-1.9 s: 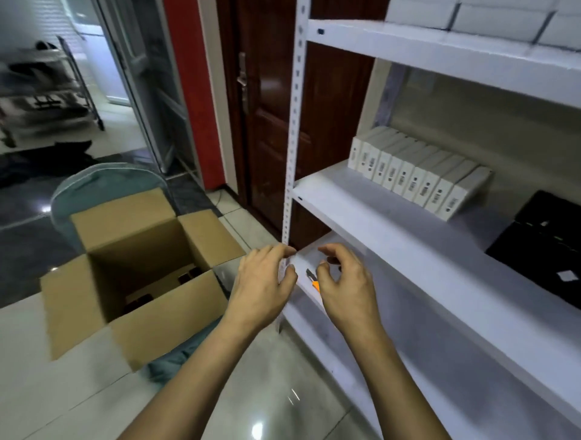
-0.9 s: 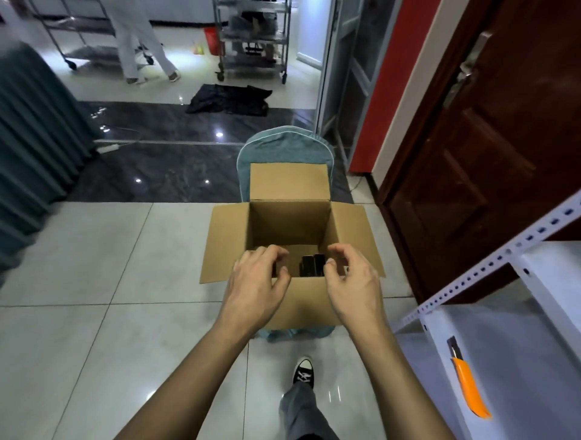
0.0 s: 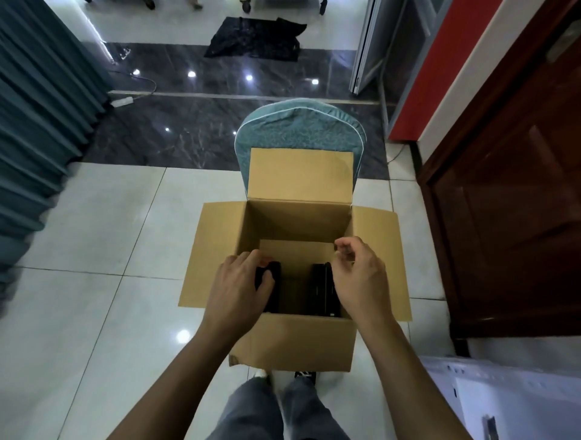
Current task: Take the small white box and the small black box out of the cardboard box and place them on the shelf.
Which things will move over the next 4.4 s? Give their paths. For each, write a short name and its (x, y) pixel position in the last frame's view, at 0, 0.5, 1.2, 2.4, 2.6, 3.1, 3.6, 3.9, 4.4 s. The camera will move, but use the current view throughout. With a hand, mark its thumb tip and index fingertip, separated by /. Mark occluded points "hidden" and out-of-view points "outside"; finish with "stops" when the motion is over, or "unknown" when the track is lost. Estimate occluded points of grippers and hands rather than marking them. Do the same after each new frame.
small black box with green label: (274, 283) (274, 283) (274, 283) (287, 274) (288, 275) (285, 263) (283, 263) (288, 253) (307, 230)
small black box with green label: (319, 289) (319, 289) (319, 289) (306, 274) (307, 274) (309, 262) (320, 262) (331, 255) (369, 247)
left hand: (270, 269)/(271, 258) (275, 278)/(278, 269) (286, 271)/(285, 260) (288, 285)/(288, 258) (288, 287)/(288, 259) (286, 274)/(284, 240) (289, 268)/(277, 225) (296, 259)/(279, 210) (317, 234)/(307, 172)
right hand: (335, 254)/(337, 242) (321, 278)/(320, 269) (308, 268)/(309, 259) (304, 286)/(307, 259) (306, 289)/(306, 258) (305, 272)/(315, 241) (314, 261)/(334, 223) (325, 256)/(352, 213) (361, 250)/(405, 209)

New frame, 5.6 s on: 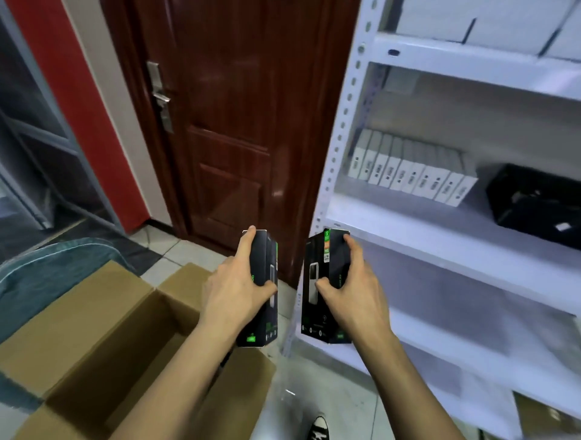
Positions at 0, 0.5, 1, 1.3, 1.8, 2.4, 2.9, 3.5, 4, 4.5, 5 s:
small black box with green label: (263, 281) (353, 285) (506, 333) outside outside outside outside outside outside outside outside
small black box with green label: (325, 279) (418, 301) (579, 362) outside outside outside outside outside outside outside outside
left hand: (272, 279)/(247, 222) (369, 283)/(358, 224) (531, 336)/(520, 264) outside outside outside outside outside outside outside outside
right hand: (321, 278)/(346, 234) (425, 302)/(464, 262) outside outside outside outside outside outside outside outside outside

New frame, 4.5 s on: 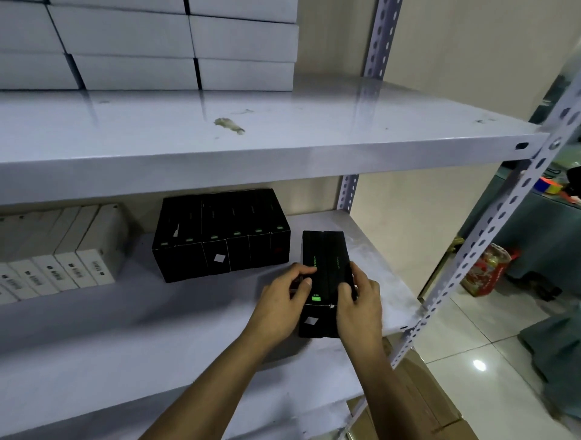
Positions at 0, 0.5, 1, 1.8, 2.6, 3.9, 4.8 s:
small black box with green label: (313, 283) (315, 260) (305, 235) (297, 216) (296, 226) (296, 226) hidden
small black box with green label: (336, 283) (333, 255) (323, 234) (313, 217) (314, 224) (314, 224) hidden
left hand: (309, 279)/(318, 268) (333, 269)/(317, 243) (318, 246)/(311, 220) (302, 230)/(296, 206) (297, 272)/(288, 244) outside/(46, 425) unknown
right hand: (348, 282)/(349, 257) (342, 251)/(342, 234) (339, 234)/(329, 219) (325, 221)/(320, 210) (325, 255)/(323, 232) (129, 395)/(112, 367) unknown

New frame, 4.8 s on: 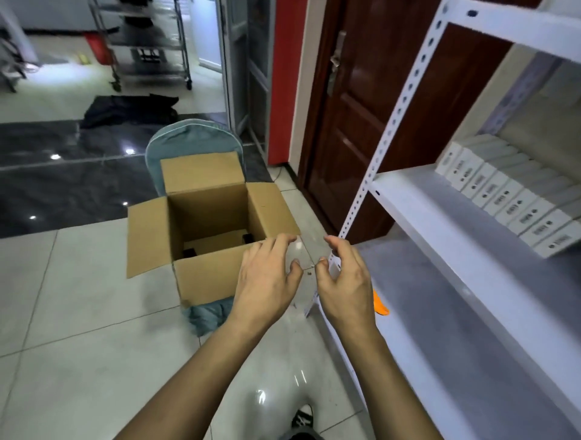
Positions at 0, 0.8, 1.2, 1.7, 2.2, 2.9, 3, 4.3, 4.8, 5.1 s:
left hand: (297, 255)/(293, 232) (247, 209)/(241, 196) (237, 204)/(230, 194) (221, 180)/(215, 171) (201, 167)/(197, 160) (202, 202)/(199, 198) (204, 210)/(201, 205) (207, 254)/(193, 244) (208, 264)/(202, 244) (206, 262)/(198, 240)
right hand: (321, 260)/(323, 237) (264, 199)/(261, 184) (256, 192)/(253, 180) (241, 171)/(240, 160) (223, 164)/(224, 154) (229, 204)/(232, 197) (229, 210)/(232, 203) (238, 244)/(246, 232) (246, 253)/(241, 233) (244, 252)/(239, 231)

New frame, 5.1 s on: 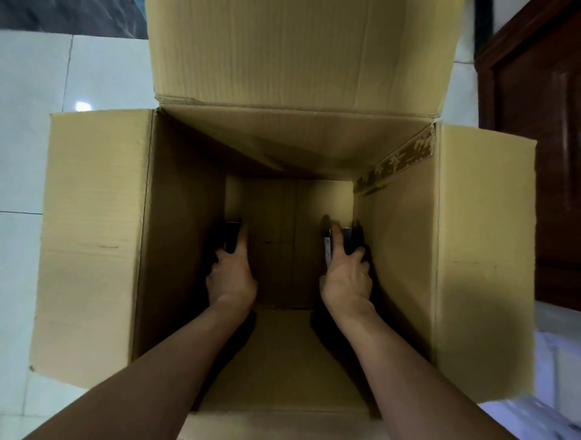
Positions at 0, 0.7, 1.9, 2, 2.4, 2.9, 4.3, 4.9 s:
small black box with green label: (340, 247) (353, 244) hidden hidden hidden hidden hidden hidden
left hand: (247, 276)/(243, 220) (255, 273)/(235, 189) unknown
right hand: (332, 278)/(338, 220) (332, 263)/(371, 186) unknown

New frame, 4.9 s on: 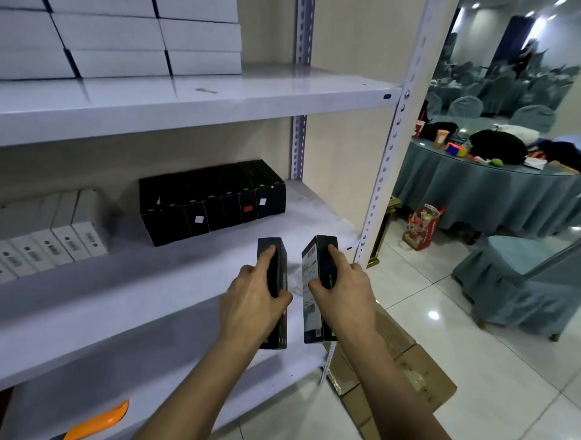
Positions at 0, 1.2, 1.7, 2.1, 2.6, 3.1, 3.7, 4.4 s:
small black box with green label: (275, 286) (273, 249) (297, 229) (305, 213) (304, 200) (300, 192) (290, 179) (287, 176)
small black box with green label: (320, 281) (294, 248) (315, 230) (321, 212) (319, 199) (313, 188) (303, 176) (298, 171)
left hand: (286, 282)/(269, 239) (276, 228)/(270, 210) (297, 223)/(300, 207) (305, 205)/(308, 196) (316, 199)/(307, 188) (309, 202)/(302, 180) (295, 191)/(290, 174) (289, 189)/(285, 170)
right hand: (312, 275)/(331, 241) (299, 228)/(306, 220) (315, 213)/(320, 204) (327, 203)/(329, 198) (326, 190)/(322, 186) (320, 182)/(316, 180) (311, 182)/(307, 177) (304, 176)/(300, 169)

